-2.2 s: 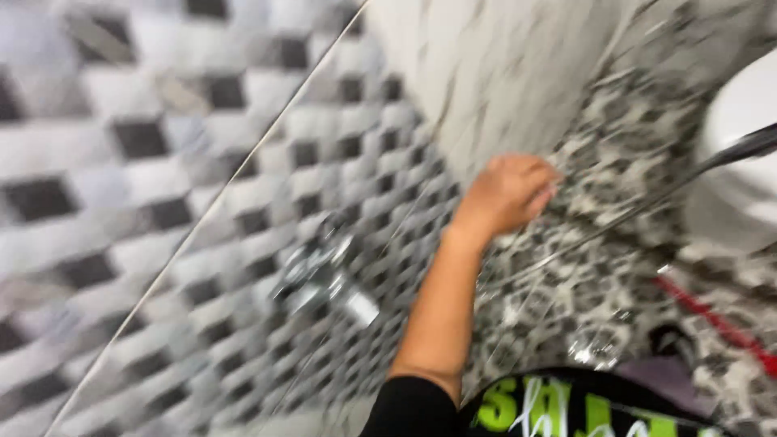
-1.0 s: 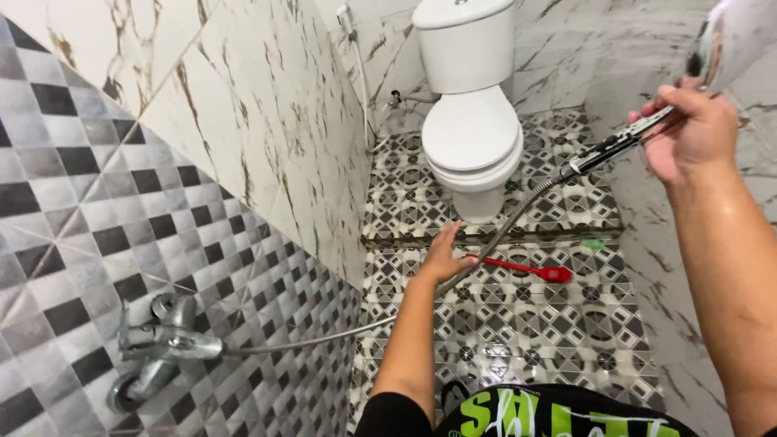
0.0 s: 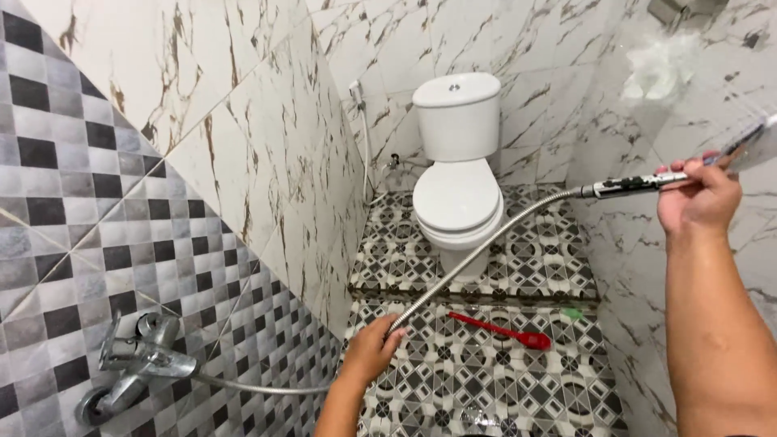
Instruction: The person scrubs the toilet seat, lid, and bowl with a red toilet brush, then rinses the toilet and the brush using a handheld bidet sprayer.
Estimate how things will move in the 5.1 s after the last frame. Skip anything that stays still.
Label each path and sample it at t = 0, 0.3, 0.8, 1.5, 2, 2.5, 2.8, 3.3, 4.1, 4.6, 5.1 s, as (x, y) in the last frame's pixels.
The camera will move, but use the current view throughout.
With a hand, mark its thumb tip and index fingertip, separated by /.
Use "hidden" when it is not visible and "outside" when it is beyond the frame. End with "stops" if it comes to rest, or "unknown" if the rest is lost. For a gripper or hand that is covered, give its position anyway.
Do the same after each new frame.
chrome handheld shower head: (724, 160) (696, 177) (679, 196) (682, 183) (609, 167) (605, 161) (579, 150) (581, 199) (582, 222) (591, 228) (644, 254)
flexible metal shower hose: (392, 329) (384, 333) (398, 331) (388, 319) (356, 331) (364, 323) (361, 320) (374, 341) (368, 340) (383, 335) (388, 343)
left hand: (402, 333)/(397, 320) (394, 336)/(392, 318) (408, 335)/(408, 317) (394, 325)/(396, 304) (363, 336)/(364, 314) (367, 333)/(370, 312) (364, 330)/(366, 309) (371, 350)/(377, 332) (371, 348)/(375, 327) (390, 342)/(394, 321) (396, 350)/(402, 331)
right hand: (692, 174)/(706, 163) (664, 190)/(681, 180) (651, 209)/(671, 196) (647, 195)/(674, 181) (588, 182)/(608, 168) (579, 178)/(600, 164) (556, 165)/(574, 159) (566, 214)/(583, 206) (558, 240)/(572, 234) (570, 245)/(588, 241) (612, 269)/(634, 261)

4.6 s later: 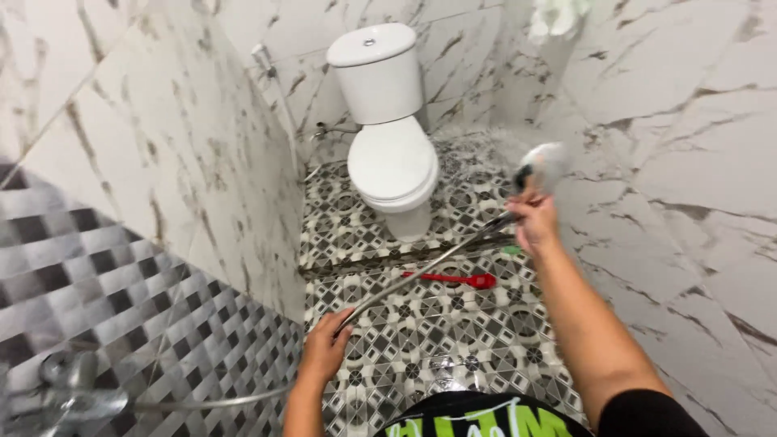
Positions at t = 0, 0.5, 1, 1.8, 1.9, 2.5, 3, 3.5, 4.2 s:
chrome handheld shower head: (529, 186) (578, 204) (566, 223) (583, 191) (589, 164) (580, 118) (537, 97) (469, 71) (393, 60)
flexible metal shower hose: (342, 323) (348, 329) (348, 330) (344, 323) (346, 317) (339, 261) (322, 252) (308, 253) (308, 242)
left hand: (350, 328)/(351, 307) (357, 335)/(360, 316) (358, 333)/(359, 315) (356, 323)/(354, 304) (354, 320)/(352, 300) (344, 259)/(343, 239) (323, 248)/(321, 230) (309, 248)/(308, 233) (314, 239)/(313, 225)
right hand: (512, 205)/(527, 198) (552, 222)/(570, 212) (548, 234)/(565, 222) (563, 195)/(571, 190) (569, 170)/(576, 163) (557, 126)/(572, 118) (517, 108)/(528, 99) (454, 88)/(472, 83) (385, 80)/(399, 67)

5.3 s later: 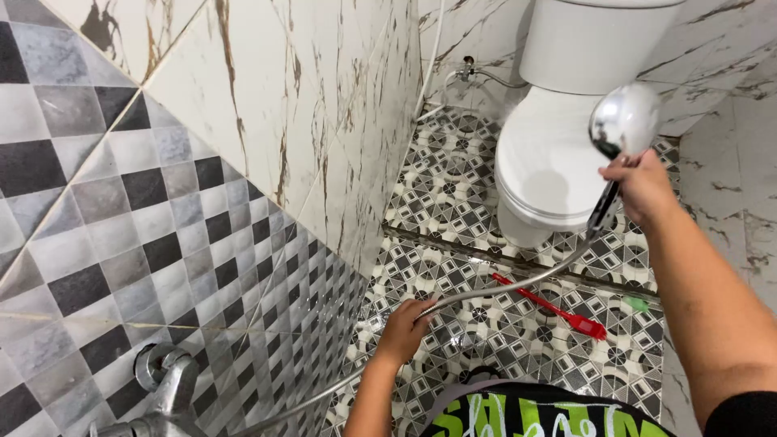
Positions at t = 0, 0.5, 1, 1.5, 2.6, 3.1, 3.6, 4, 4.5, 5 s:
chrome handheld shower head: (622, 146) (676, 196) outside outside outside (736, 307) (658, 278) (572, 252) (257, 241) (149, 320)
flexible metal shower hose: (425, 312) (439, 305) (446, 286) (433, 275) (413, 381) (404, 329) (406, 392) (429, 346) outside (203, 428)
chrome faucet lever: outside outside outside outside outside outside outside (40, 432) outside outside
left hand: (430, 320)/(434, 301) (439, 316)/(449, 298) (448, 300)/(457, 284) (433, 289)/(442, 274) (363, 414)/(352, 387) outside outside (211, 358)/(131, 334) (247, 399)/(187, 350) outside
right hand: (605, 169)/(625, 156) (642, 214)/(665, 218) (738, 216)/(763, 211) outside (757, 286)/(764, 292) (696, 296)/(710, 293) (610, 272)/(638, 271) (556, 250)/(568, 251) (289, 282)/(296, 261) (129, 356)/(125, 341)

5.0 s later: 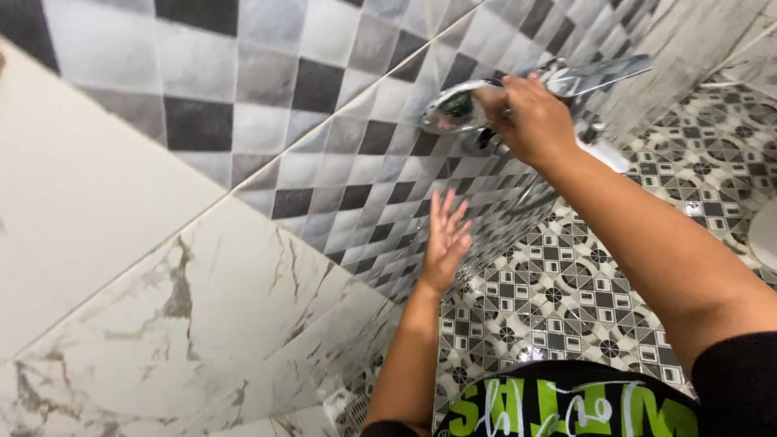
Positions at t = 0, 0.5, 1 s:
chrome handheld shower head: (488, 102) (467, 139) (394, 154)
flexible metal shower hose: (529, 198) (529, 218) hidden
left hand: (468, 236)/(435, 191) (452, 210)/(431, 176) (413, 228)/(385, 199)
right hand: (489, 116)/(497, 100) (482, 167)/(484, 115) (704, 271)/(704, 235)

